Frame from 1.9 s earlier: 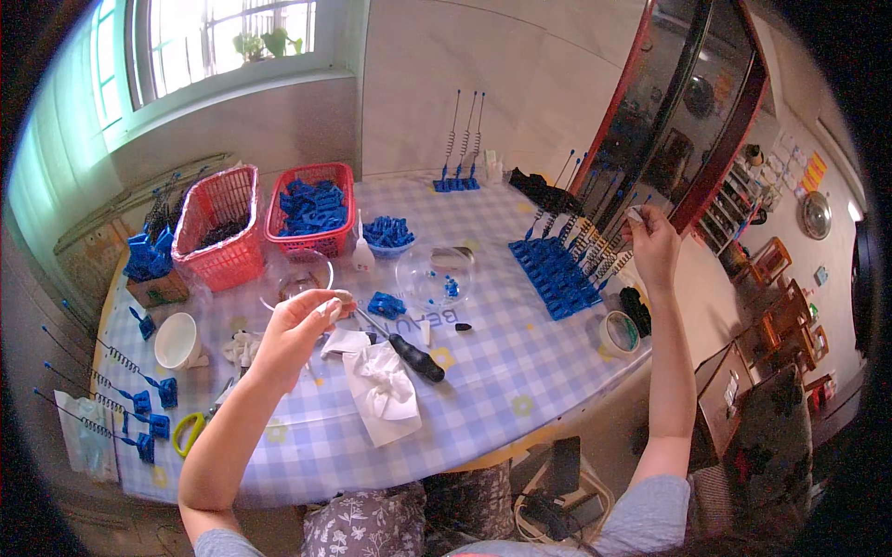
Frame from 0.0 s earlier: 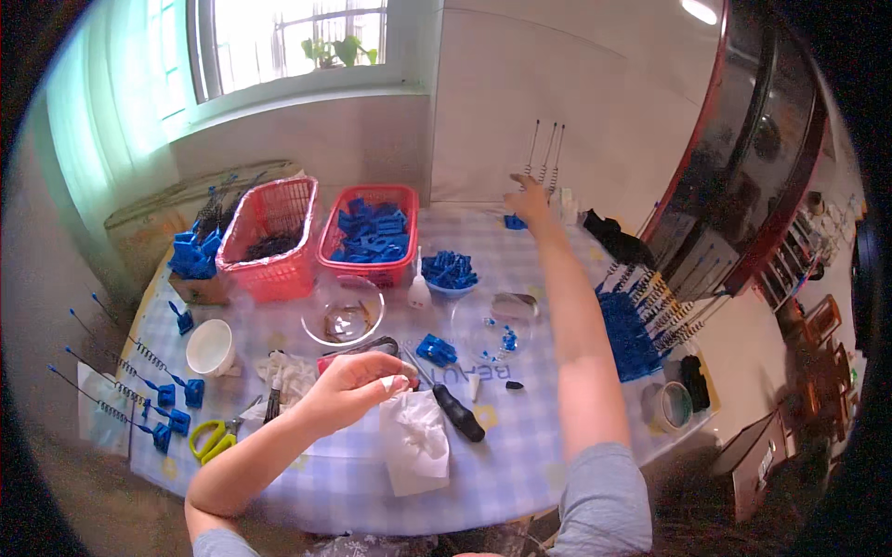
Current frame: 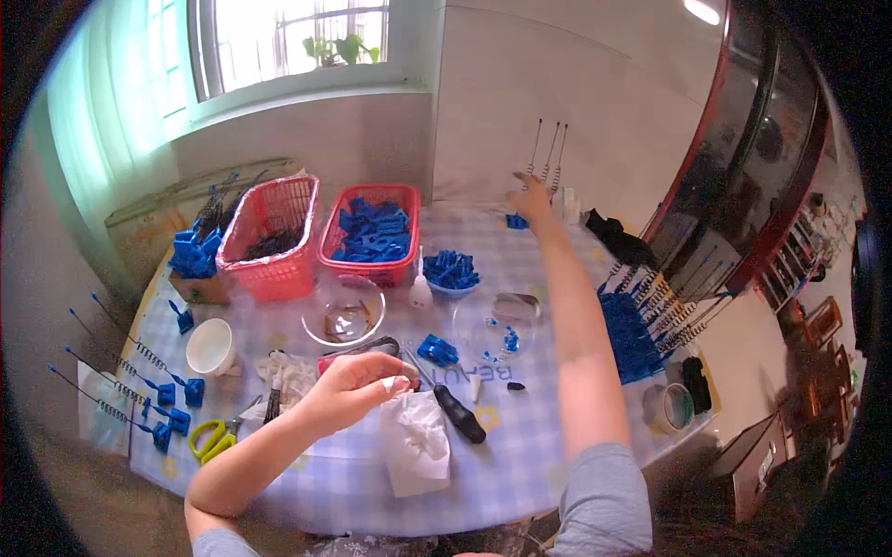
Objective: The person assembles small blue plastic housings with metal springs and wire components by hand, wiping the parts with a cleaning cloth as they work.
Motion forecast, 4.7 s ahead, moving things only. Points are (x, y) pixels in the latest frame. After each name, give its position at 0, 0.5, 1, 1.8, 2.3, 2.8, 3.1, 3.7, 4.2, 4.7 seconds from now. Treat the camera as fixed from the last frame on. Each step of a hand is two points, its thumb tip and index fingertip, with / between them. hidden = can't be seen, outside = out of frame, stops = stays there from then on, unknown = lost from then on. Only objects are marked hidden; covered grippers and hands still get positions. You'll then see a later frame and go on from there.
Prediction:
spring antenna with blue clip base: (531, 170) (527, 158) (454, 258) (472, 298) (471, 312) (480, 272) (477, 298) (482, 300) (606, 278) (592, 261)
left hand: (402, 382)/(412, 374) (402, 375)/(412, 368) (423, 396)/(386, 313) (401, 379)/(379, 323) (396, 380)/(375, 319) (385, 366)/(369, 308) (385, 364)/(366, 307) (385, 361)/(369, 301) (383, 341)/(385, 319) (376, 340)/(382, 322)
right hand: (509, 197)/(517, 175) (520, 177)/(526, 161) (452, 277)/(458, 264) (494, 281)/(493, 271) (502, 286)/(488, 269) (584, 234)/(549, 208) (640, 224)/(621, 205) (646, 215)/(624, 209) (644, 172)/(642, 181) (612, 183)/(618, 188)

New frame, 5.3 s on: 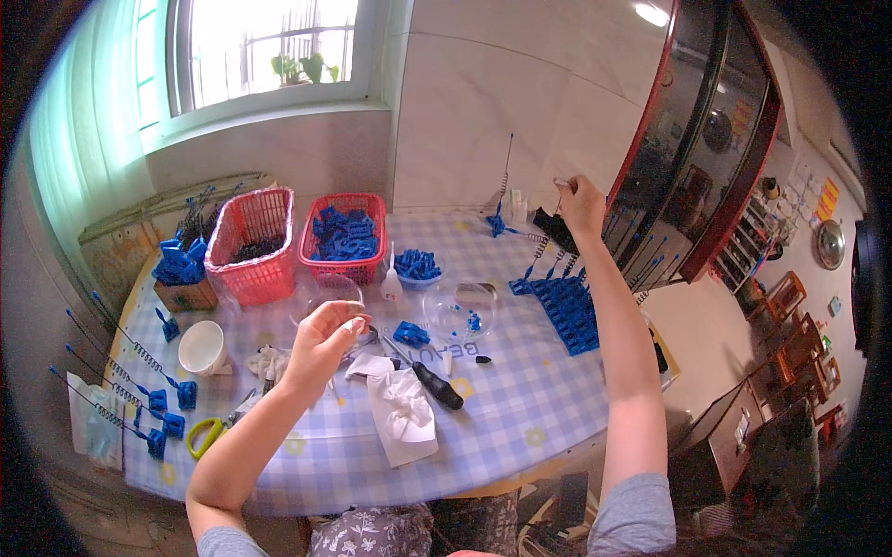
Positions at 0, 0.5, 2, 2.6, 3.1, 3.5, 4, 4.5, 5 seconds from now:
spring antenna with blue clip base: (527, 235) (527, 235) (517, 237) (392, 217) (429, 276) (453, 284) (454, 281) (457, 285) (448, 266)
left hand: (358, 323)/(361, 310) (358, 322)/(362, 310) (359, 326)/(365, 320) (366, 324)/(361, 300) (373, 347)/(370, 308) (389, 362)/(386, 323) (386, 362)/(383, 323) (390, 370)/(382, 324) (357, 338)/(364, 311)
right hand: (558, 181)/(569, 188) (566, 186)/(574, 188) (485, 224)/(486, 230) (383, 358)/(369, 333) (436, 280)/(433, 257) (460, 273)/(449, 253) (469, 275)/(457, 263) (472, 277)/(459, 272) (530, 230)/(516, 211)

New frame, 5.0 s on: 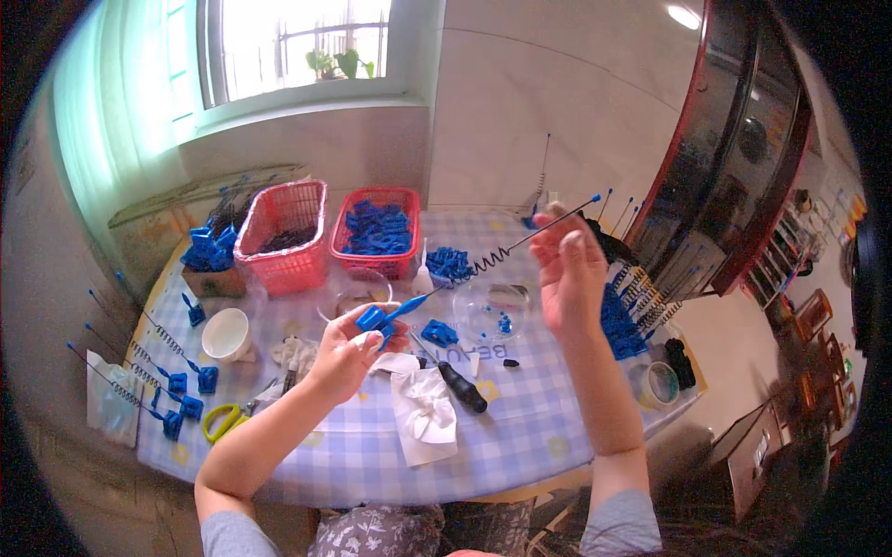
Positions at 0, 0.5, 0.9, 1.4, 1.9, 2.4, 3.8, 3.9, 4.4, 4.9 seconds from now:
spring antenna with blue clip base: (481, 265) (484, 274) (481, 279) (580, 270) (586, 269) (585, 270) (584, 272) (584, 270) (585, 270) hidden
left hand: (383, 333)/(393, 306) (384, 334)/(392, 307) (381, 333)/(394, 311) (413, 354)/(430, 335) (407, 347)/(422, 339) (404, 346)/(418, 339) (402, 345)/(416, 337) (403, 345)/(416, 337) (403, 345)/(417, 337) (429, 393)/(434, 366)
right hand: (567, 231)/(553, 211) (596, 216)/(584, 210) (596, 220)/(587, 218) (647, 185)/(640, 187) (616, 203)/(620, 201) (619, 206)/(623, 201) (545, 294)/(545, 287) (547, 304)/(548, 300) (553, 312)/(554, 312) (517, 213)/(517, 201)

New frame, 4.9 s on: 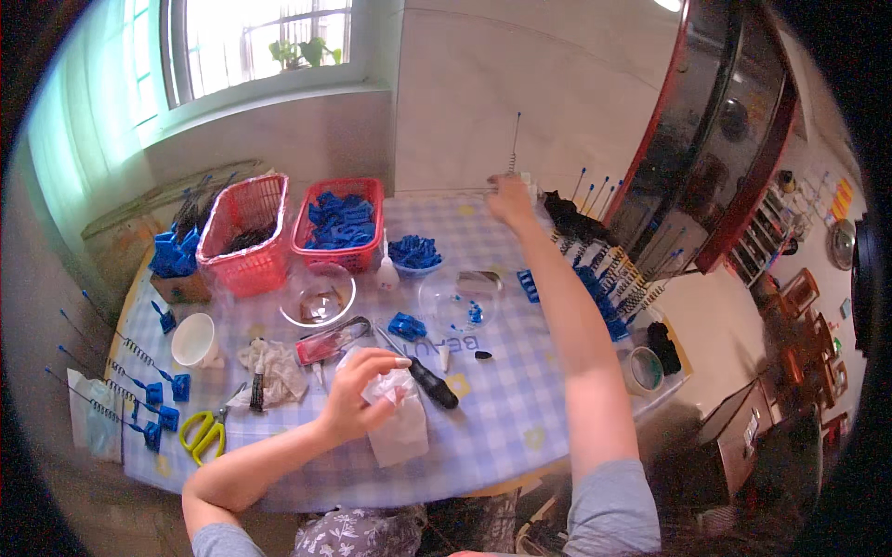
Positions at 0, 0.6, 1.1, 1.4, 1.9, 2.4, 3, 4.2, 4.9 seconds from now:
spring antenna with blue clip base: (511, 164) (506, 157) (488, 135) (495, 192) hidden hidden hidden outside hidden
left hand: (394, 391)/(398, 363) (393, 395)/(394, 367) (394, 392)/(395, 366) (392, 382)/(378, 342) outside/(319, 495) outside outside outside outside
right hand: (484, 196)/(484, 183) (487, 176)/(496, 160) (481, 148)/(486, 136) (480, 197)/(470, 175) (429, 552)/(405, 545) outside/(474, 544) outside outside outside

